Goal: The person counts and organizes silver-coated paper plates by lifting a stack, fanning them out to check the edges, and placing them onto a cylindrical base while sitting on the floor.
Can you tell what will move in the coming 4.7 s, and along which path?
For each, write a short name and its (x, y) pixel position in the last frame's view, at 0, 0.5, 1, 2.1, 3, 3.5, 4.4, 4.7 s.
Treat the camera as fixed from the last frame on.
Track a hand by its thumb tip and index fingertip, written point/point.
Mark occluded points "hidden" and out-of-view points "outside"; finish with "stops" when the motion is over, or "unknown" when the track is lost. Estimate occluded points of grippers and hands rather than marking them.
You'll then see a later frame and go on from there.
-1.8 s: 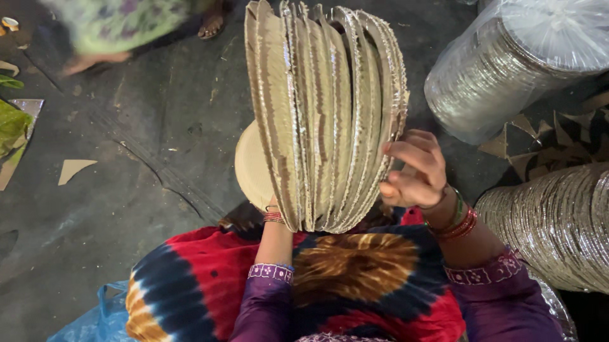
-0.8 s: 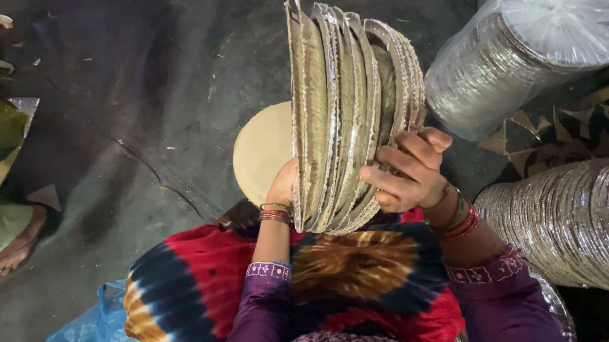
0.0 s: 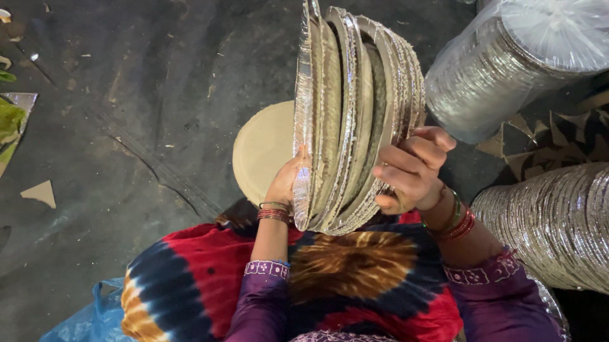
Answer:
first stack of silver paper plates: (355, 119) (356, 119) (357, 121) (354, 119) (309, 124) (274, 88) (298, 133) (303, 136)
left hand: (301, 148)/(320, 153) (302, 147)/(312, 160) (303, 148)/(316, 159) (301, 148)/(310, 159) (245, 155)/(252, 161) (214, 145)/(231, 127) (258, 141)/(237, 140) (260, 142)/(241, 145)
right hand: (381, 199)/(373, 168) (378, 194)/(371, 168) (378, 195)/(369, 164) (373, 192)/(353, 159) (366, 203)/(338, 169) (353, 106)/(357, 42) (352, 129)/(351, 129) (351, 135)/(368, 125)

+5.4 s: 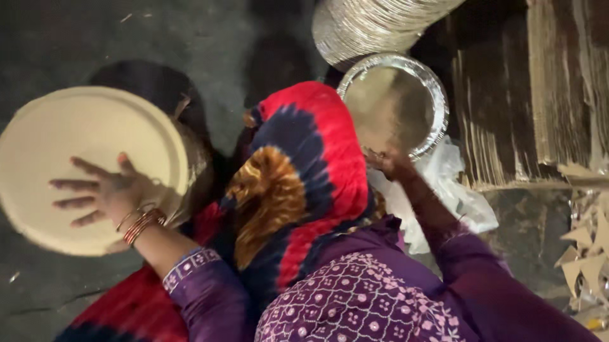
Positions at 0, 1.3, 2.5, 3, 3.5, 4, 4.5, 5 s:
second stack of silver paper plates: (392, 107) (375, 17) outside (23, 132) (40, 126) (54, 119) (62, 112) (63, 112)
left hand: (124, 151)/(69, 156) (233, 142)/(175, 85) (94, 184)/(98, 165) (100, 179)/(107, 159) (102, 177)/(111, 156) (101, 179)/(111, 155) (115, 176)/(130, 157) (114, 174)/(132, 158)
right hand: (393, 127)/(383, 127) (386, 114)/(365, 105) (49, 156)/(11, 152) (103, 180)/(72, 154) (116, 184)/(120, 144) (142, 182)/(108, 147) (131, 177)/(115, 140) (120, 179)/(98, 142)

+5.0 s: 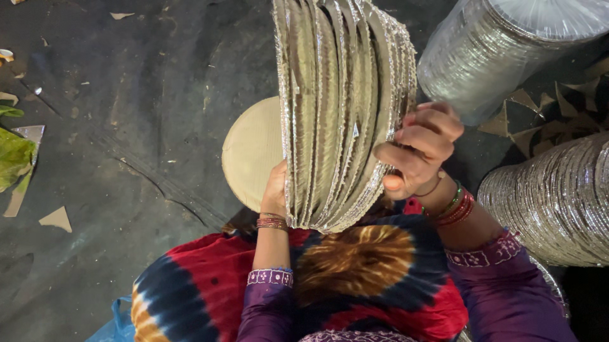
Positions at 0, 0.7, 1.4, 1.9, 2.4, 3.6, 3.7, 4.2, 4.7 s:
second stack of silver paper plates: (344, 114) (345, 114) (342, 113) (339, 113) (341, 114) (264, 57) (238, 28) (229, 126) (195, 137)
left hand: (297, 154)/(312, 152) (292, 151)/(309, 150) (287, 152)/(293, 158) (286, 153)/(292, 161) (287, 153)/(292, 158) (221, 133)/(195, 120) (200, 119)/(161, 104) (133, 135)/(141, 141) (147, 177)/(159, 180)
right hand: (385, 182)/(376, 150) (380, 183)/(366, 146) (373, 181)/(355, 142) (375, 177)/(368, 144) (369, 174)/(353, 133) (389, 171)/(391, 121) (402, 191)/(401, 150) outside (384, 239)/(388, 202)

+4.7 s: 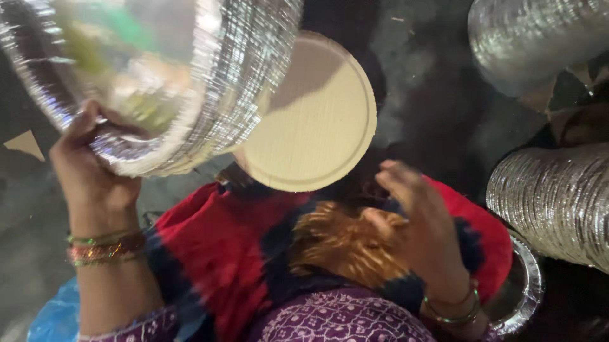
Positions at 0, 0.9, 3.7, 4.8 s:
second stack of silver paper plates: (157, 62) (287, 32) (237, 104) (237, 104)
third stack of silver paper plates: (509, 283) hidden outside (318, 47)
left hand: (88, 105)/(104, 111) (54, 44)/outside (392, 124)/(403, 81) (283, 102)/(302, 100)
right hand: (363, 219)/(377, 180) outside (541, 255)/(542, 248) (401, 44)/(400, 3)

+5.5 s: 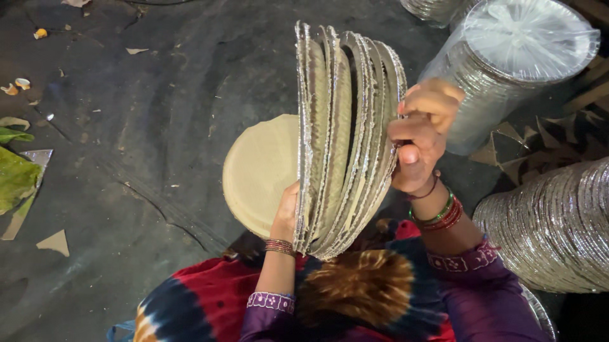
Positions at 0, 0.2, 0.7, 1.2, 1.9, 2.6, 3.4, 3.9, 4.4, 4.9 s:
third stack of silver paper plates: (347, 141) (347, 143) (349, 140) (347, 141) (344, 140) (347, 146) (341, 147) (343, 143) (298, 102) (306, 132)
left hand: (309, 176)/(325, 178) (310, 179)/(325, 179) (308, 176)/(324, 171) (303, 171)/(321, 172) (302, 170)/(307, 180) (299, 172)/(305, 177) (296, 172)/(303, 178) (263, 164)/(268, 161) (194, 187)/(178, 159) (269, 150)/(239, 142)
right hand: (406, 154)/(388, 133) (407, 158)/(391, 139) (401, 168)/(373, 140) (395, 175)/(370, 146) (384, 165)/(366, 142) (397, 151)/(355, 115) (389, 161)/(371, 145) unknown

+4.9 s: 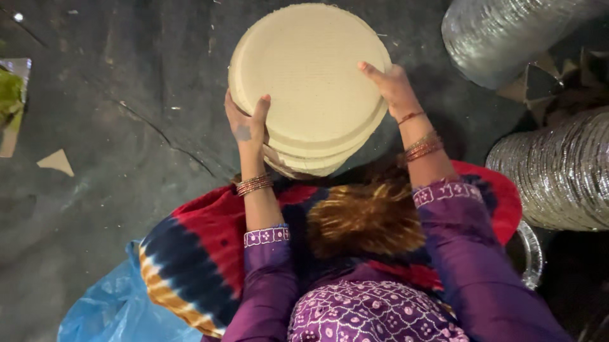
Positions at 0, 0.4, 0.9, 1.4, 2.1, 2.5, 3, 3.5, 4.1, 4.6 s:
fourth stack of silver paper plates: (521, 255) (521, 255) (521, 255) (500, 227) (499, 236) (497, 245) (503, 242) (501, 244) (556, 254) (497, 60)
left hand: (266, 97)/(232, 85) (250, 88)/(231, 83) (334, 93)/(314, 64) (343, 86)/(315, 59) (335, 88)/(317, 61) (327, 93)/(315, 66) (320, 93)/(310, 65) (322, 94)/(313, 67) (314, 92)/(300, 63) (277, 73)/(302, 36)
right hand: (362, 67)/(362, 67) (367, 71)/(397, 56) (445, 107)/(473, 96) (475, 240)/(476, 242) (503, 264)/(491, 262) (476, 264)/(487, 257) (521, 268)/(495, 260) (526, 275)/(497, 269) (511, 308)/(521, 296) outside

